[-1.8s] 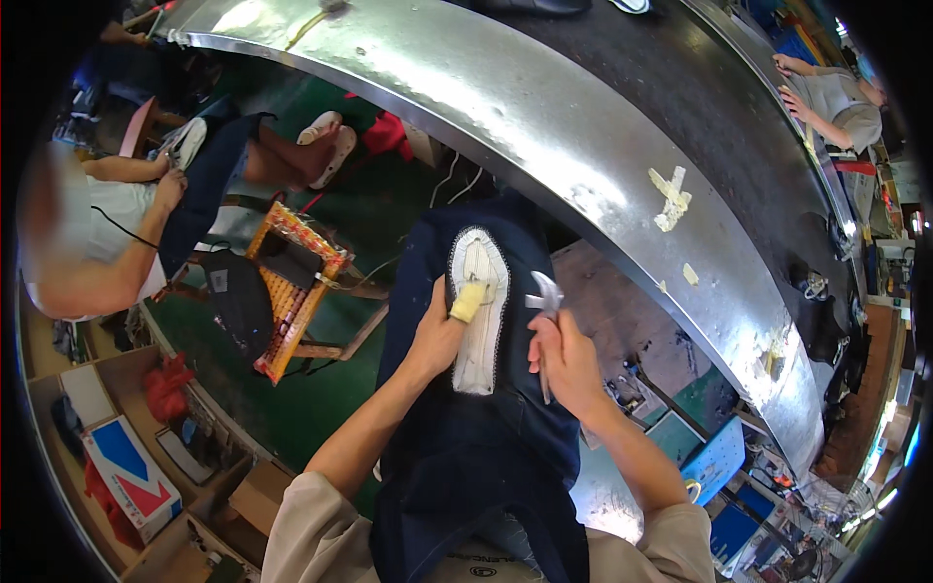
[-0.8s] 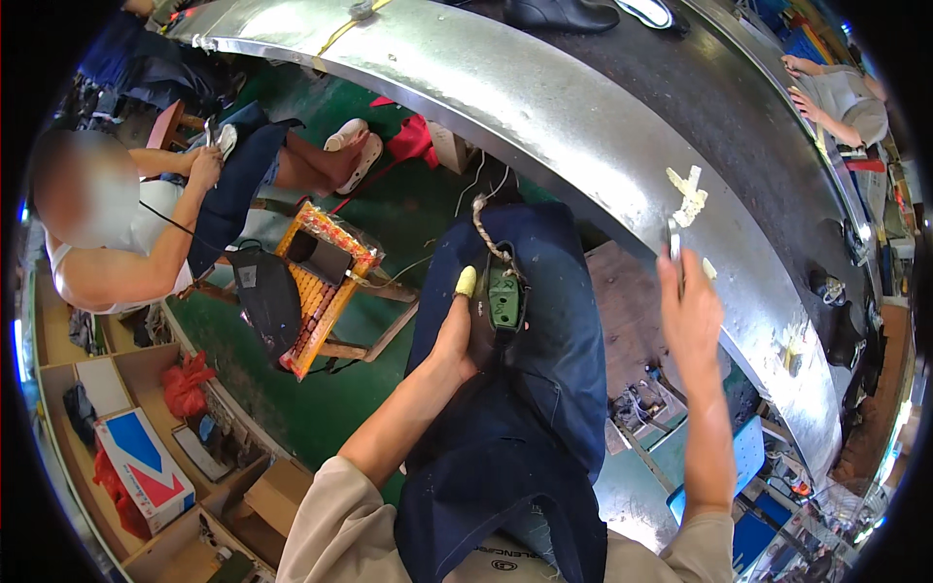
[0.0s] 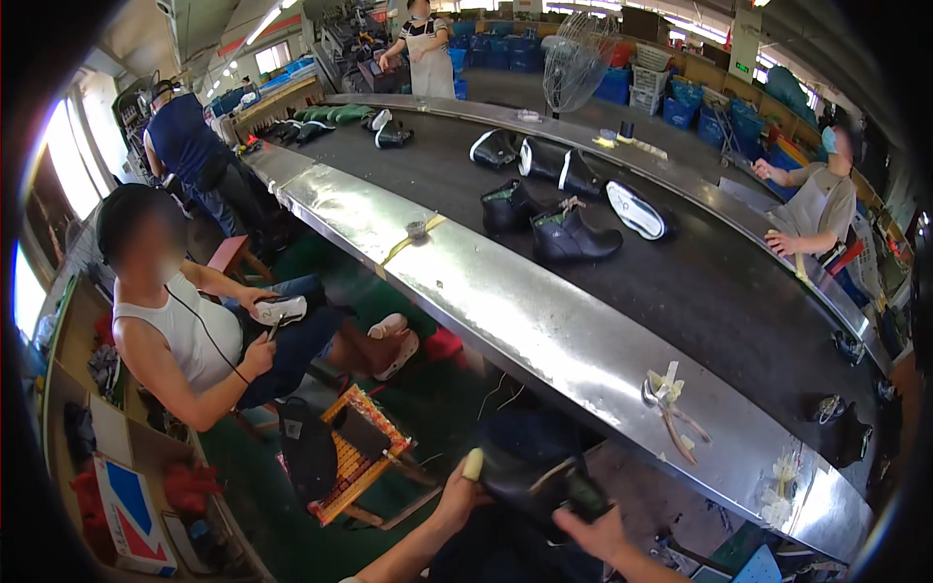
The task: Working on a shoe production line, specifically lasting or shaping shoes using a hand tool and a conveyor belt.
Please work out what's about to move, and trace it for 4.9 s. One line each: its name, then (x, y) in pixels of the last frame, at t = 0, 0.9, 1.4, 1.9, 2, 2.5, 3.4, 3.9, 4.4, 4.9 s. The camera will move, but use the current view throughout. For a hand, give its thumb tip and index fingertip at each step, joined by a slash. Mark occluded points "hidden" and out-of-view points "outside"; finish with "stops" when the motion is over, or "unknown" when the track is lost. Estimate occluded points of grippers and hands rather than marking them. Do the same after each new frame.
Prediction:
black ankle boot on a green last: (536, 485) (746, 337) (750, 337) (752, 340) (754, 340) (759, 339) (786, 356) stops
black ankle boot with rope loop: (573, 236) (573, 236) (573, 236) (573, 236) (573, 236) (573, 236) (573, 236) (589, 257) (692, 269) (692, 269)
black ankle boot on a green last: (513, 208) (513, 208) (513, 208) (513, 208) (513, 208) (513, 208) (513, 208) (513, 208) (513, 208) (600, 218)
left hand: (473, 458)/(482, 452) (459, 462)/(466, 457) (459, 462)/(468, 455) (463, 464)/(472, 456) (464, 463)/(474, 455) (455, 461)/(463, 454) (494, 450)/(498, 432) (496, 453)/(502, 436) (484, 455)/(486, 438) (482, 453)/(483, 437)
right hand: (557, 517)/(573, 481) (728, 354)/(751, 365) (732, 365)/(754, 373) (736, 369)/(757, 378) (736, 369)/(757, 379) (738, 364)/(756, 379) (669, 320)/(674, 315) (590, 273)/(594, 236) (559, 255)/(551, 225) (567, 230)/(576, 217)

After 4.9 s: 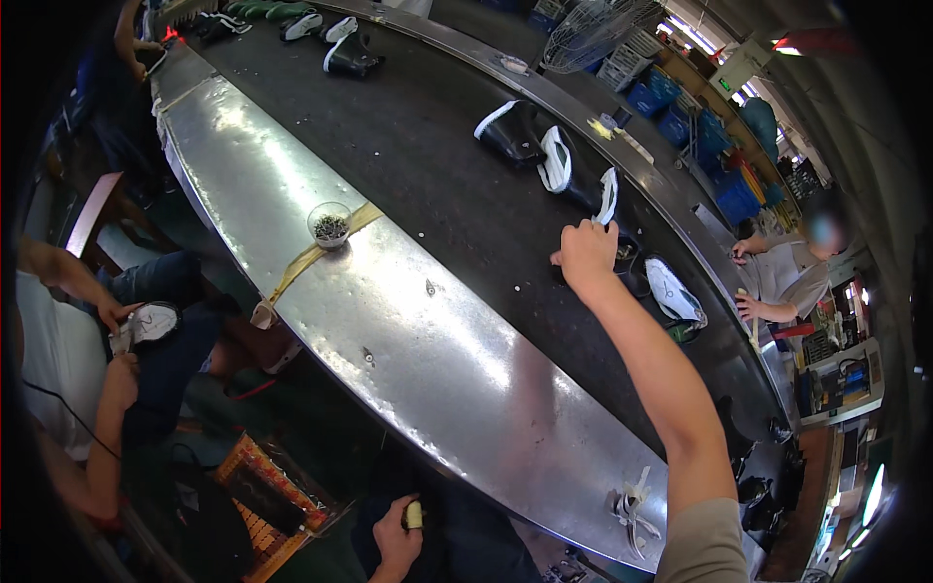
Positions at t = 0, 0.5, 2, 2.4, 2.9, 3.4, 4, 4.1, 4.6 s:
metal lasting pliers: (631, 519) (631, 519) (631, 519) (631, 519) (626, 508) (532, 570) (485, 576) (483, 578) outside
black ankle boot on a green last: (601, 257) (686, 437) stops
black ankle boot with white lining: (566, 165) (563, 159) outside outside outside outside outside outside outside
left hand: (412, 516)/(412, 499) (397, 521)/(397, 504) (361, 534)/(388, 527) (481, 564)/(469, 534) (442, 563)/(455, 540) (448, 560)/(464, 537) (468, 557)/(469, 533) (462, 559)/(464, 534) (473, 569)/(487, 545)
right hand: (548, 254)/(565, 240) (556, 195)/(555, 191) outside (508, 554)/(509, 541) (615, 526)/(625, 511) (539, 576)/(523, 574) outside stops

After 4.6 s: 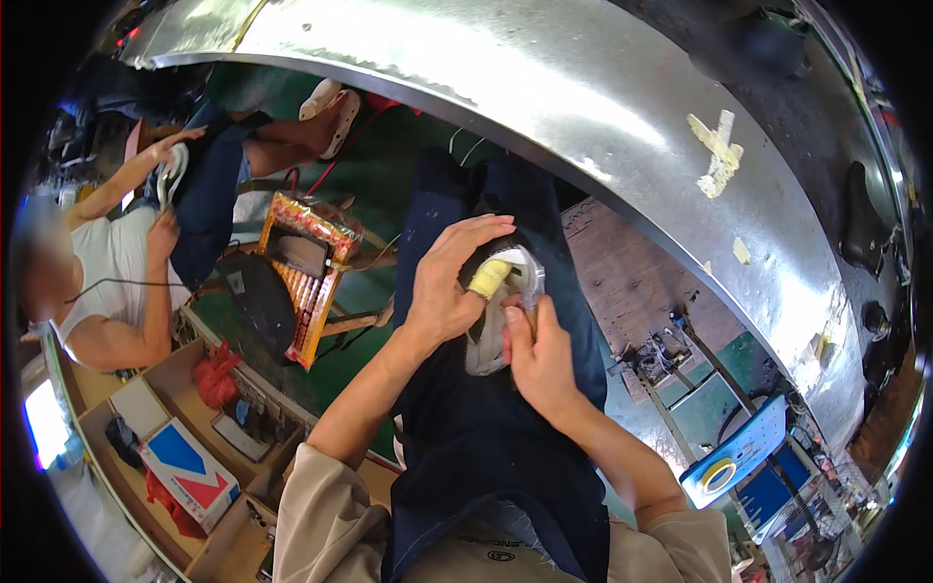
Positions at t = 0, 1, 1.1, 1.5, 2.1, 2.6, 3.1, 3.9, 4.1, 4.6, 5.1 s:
metal lasting pliers: (528, 303) (705, 245) (727, 216) (750, 223) (750, 223) (750, 223) (750, 223) (750, 223) (750, 223) (562, 326) (556, 338)
black ankle boot with white lining: (500, 303) (490, 309) (477, 306) (483, 321) (460, 342) (492, 341) (502, 293) (490, 318) (494, 312) (518, 286) (526, 293)
left hand: (492, 267)/(505, 226) (476, 264)/(501, 234) (462, 269)/(484, 239) (480, 423)/(464, 376) (501, 371)/(430, 318) (411, 312)/(438, 296) (456, 268)/(508, 268) (456, 253)/(503, 263) (426, 234)/(485, 219) (478, 256)/(496, 229) (485, 269)/(499, 234)
right hand: (510, 311)/(512, 312) (683, 271)/(691, 244) (721, 232)/(733, 201) (526, 246)/(467, 256) (490, 261)/(445, 298) (513, 231)/(458, 289) (517, 345)/(529, 322) (580, 393)/(574, 370) (738, 231)/(758, 206) (580, 334)/(564, 339) (562, 339)/(544, 340)

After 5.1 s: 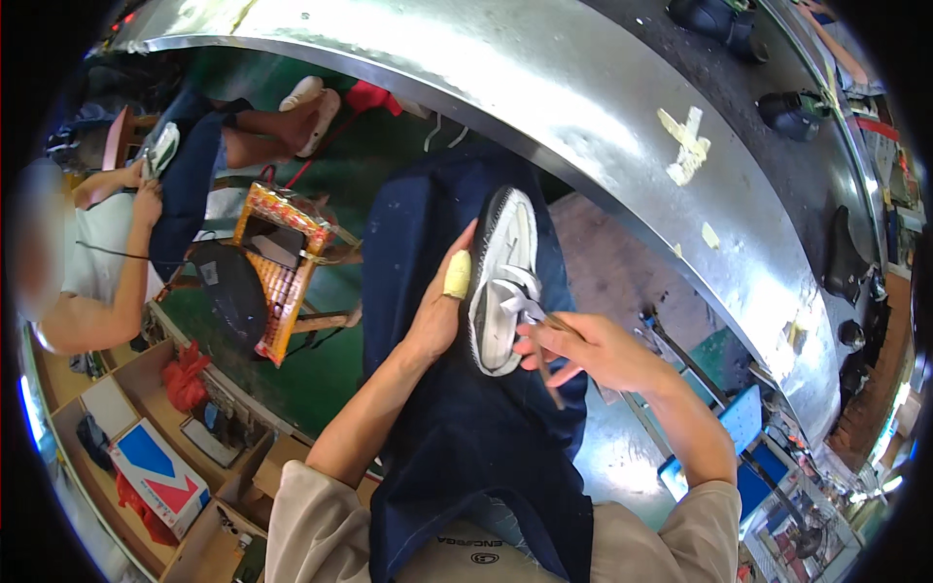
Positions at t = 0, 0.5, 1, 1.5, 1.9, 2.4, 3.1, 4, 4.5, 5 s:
metal lasting pliers: (534, 321) (524, 294) (507, 303) (519, 280) (495, 265) (528, 308) (528, 325) (512, 270) (535, 241) (532, 224)
black ankle boot with white lining: (501, 281) (497, 282) (486, 281) (489, 277) (478, 280) (466, 274) (473, 276) (486, 281) (487, 283) (470, 282)
left hand: (462, 256)/(476, 225) (456, 255)/(469, 225) (461, 278)/(458, 235) (484, 284)/(456, 237) (469, 285)/(438, 240) (446, 274)/(431, 235) (467, 308)/(427, 247) (457, 265)/(455, 223) (496, 268)/(466, 227) (479, 263)/(444, 228)
right hand: (539, 323)/(520, 326) (527, 313)/(535, 305) (498, 324)/(520, 319) (506, 296)/(524, 278) (505, 285)/(519, 276) (529, 323)/(544, 335) (529, 355)/(545, 350) (517, 298)/(528, 308) (523, 271)/(532, 260) (527, 258)/(538, 255)

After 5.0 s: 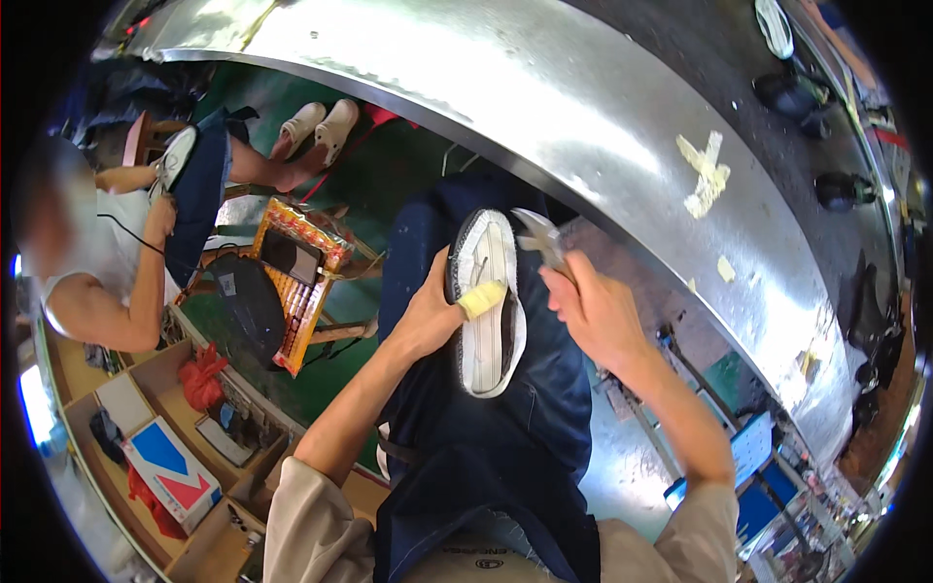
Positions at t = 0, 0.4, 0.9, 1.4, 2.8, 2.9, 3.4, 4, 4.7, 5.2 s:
metal lasting pliers: (551, 251) (601, 299) (525, 327) (534, 335) (505, 336) (501, 335) (507, 298) (505, 356) (517, 324) (705, 220)
black ankle boot with white lining: (487, 303) (495, 297) (503, 289) (513, 292) (486, 329) (484, 328) (489, 333) (474, 332) (487, 332) (498, 330)
left hand: (497, 286)/(462, 246) (409, 354)/(439, 291) (519, 355)/(468, 283) (513, 361)/(473, 289) (467, 316)/(454, 265) (469, 318)/(452, 257) (485, 316)/(459, 259) (474, 313)/(448, 257) (495, 327)/(449, 244) (496, 373)/(503, 341)
right hand: (545, 284)/(556, 280) (588, 309)/(582, 311) (553, 342)/(556, 327) (542, 358)/(560, 347) (497, 350)/(520, 351) (491, 349)/(513, 353) (508, 319)/(528, 308) (511, 383)/(536, 374) (517, 345)/(534, 334) (692, 251)/(698, 217)

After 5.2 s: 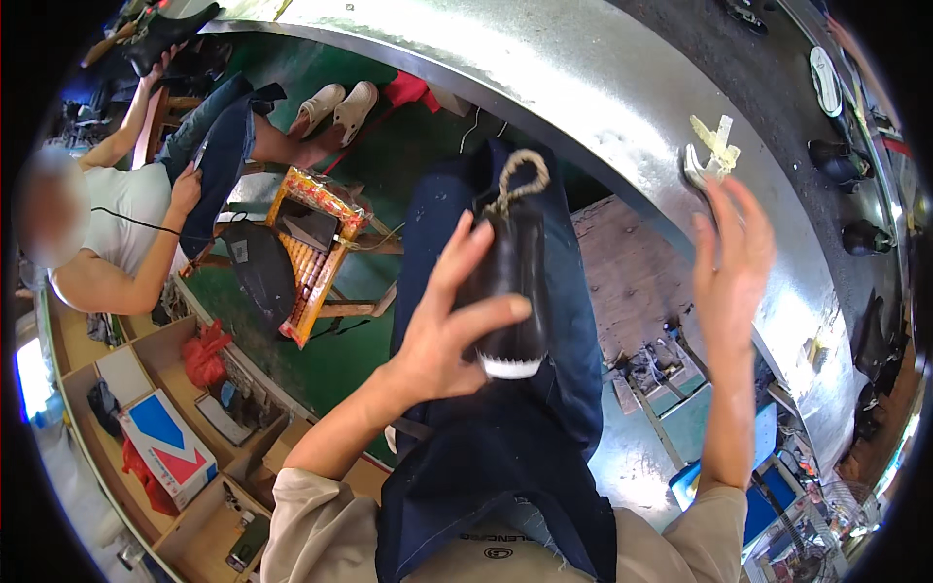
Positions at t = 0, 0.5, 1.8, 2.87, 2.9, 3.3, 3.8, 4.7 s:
metal lasting pliers: (706, 189) (725, 213) stops
black ankle boot with white lining: (510, 289) (469, 344) (631, 174) (784, 104) stops
black ankle boot with white lining: (827, 82) (827, 82) (827, 82) (773, 33) (773, 32) (814, 98) (854, 156) (451, 277)
left hand: (506, 339)/(515, 297) (516, 389)/(438, 306) (443, 239)/(470, 204) (424, 270)/(437, 257) (422, 269)/(435, 257) (417, 266)/(430, 256) (413, 261)/(423, 253) (423, 229)/(474, 222)
right hand: (695, 219)/(699, 188) (493, 251)/(439, 295) (659, 234)/(652, 186) (774, 55)/(780, 77) (774, 56)/(779, 75) (839, 132)/(841, 147) (874, 143)/(881, 151) (515, 338)/(507, 325)

